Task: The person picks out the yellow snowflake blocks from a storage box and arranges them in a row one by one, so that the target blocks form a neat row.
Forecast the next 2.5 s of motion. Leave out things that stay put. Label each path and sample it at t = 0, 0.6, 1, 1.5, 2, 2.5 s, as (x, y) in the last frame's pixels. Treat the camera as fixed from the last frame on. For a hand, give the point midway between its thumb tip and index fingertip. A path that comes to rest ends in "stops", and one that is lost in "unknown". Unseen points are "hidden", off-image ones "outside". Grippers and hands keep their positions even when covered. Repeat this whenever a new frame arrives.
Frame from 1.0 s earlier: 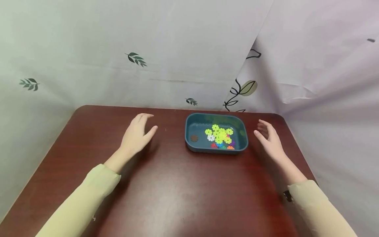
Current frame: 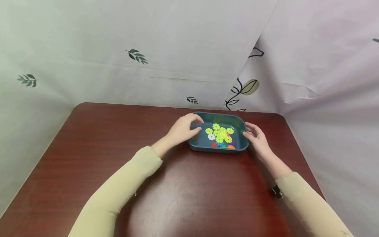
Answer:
left hand: (200, 126) (209, 127) (210, 130) (210, 129) (210, 133) (211, 133)

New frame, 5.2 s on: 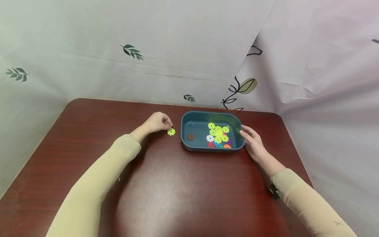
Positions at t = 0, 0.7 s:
left hand: (167, 128) (186, 117)

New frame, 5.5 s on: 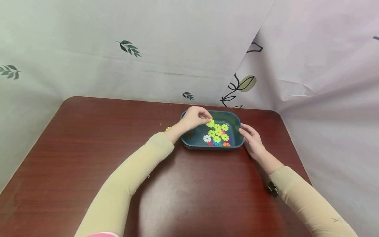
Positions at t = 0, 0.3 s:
yellow snowflake block: (210, 123) (201, 119)
left hand: (209, 120) (199, 116)

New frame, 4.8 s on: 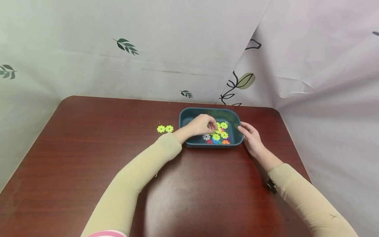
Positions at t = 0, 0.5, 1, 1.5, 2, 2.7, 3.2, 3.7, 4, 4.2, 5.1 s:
yellow snowflake block: (216, 137) (216, 137) (216, 137) (216, 137) (216, 137) (216, 137) (217, 135) (219, 132) (219, 130) (219, 127) (200, 120)
left hand: (213, 131) (216, 136) (216, 138) (216, 139) (216, 139) (217, 138) (217, 138) (217, 135) (217, 131) (216, 127) (195, 117)

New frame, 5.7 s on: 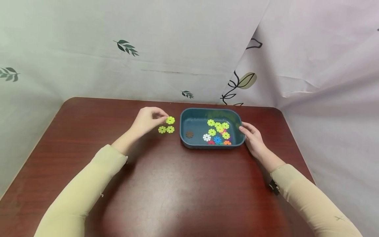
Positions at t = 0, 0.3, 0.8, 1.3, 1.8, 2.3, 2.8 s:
yellow snowflake block: (170, 120) (160, 124) (154, 129) stops
left hand: (164, 118) (153, 122) (147, 125) (148, 125) (148, 126) (152, 117) (175, 109)

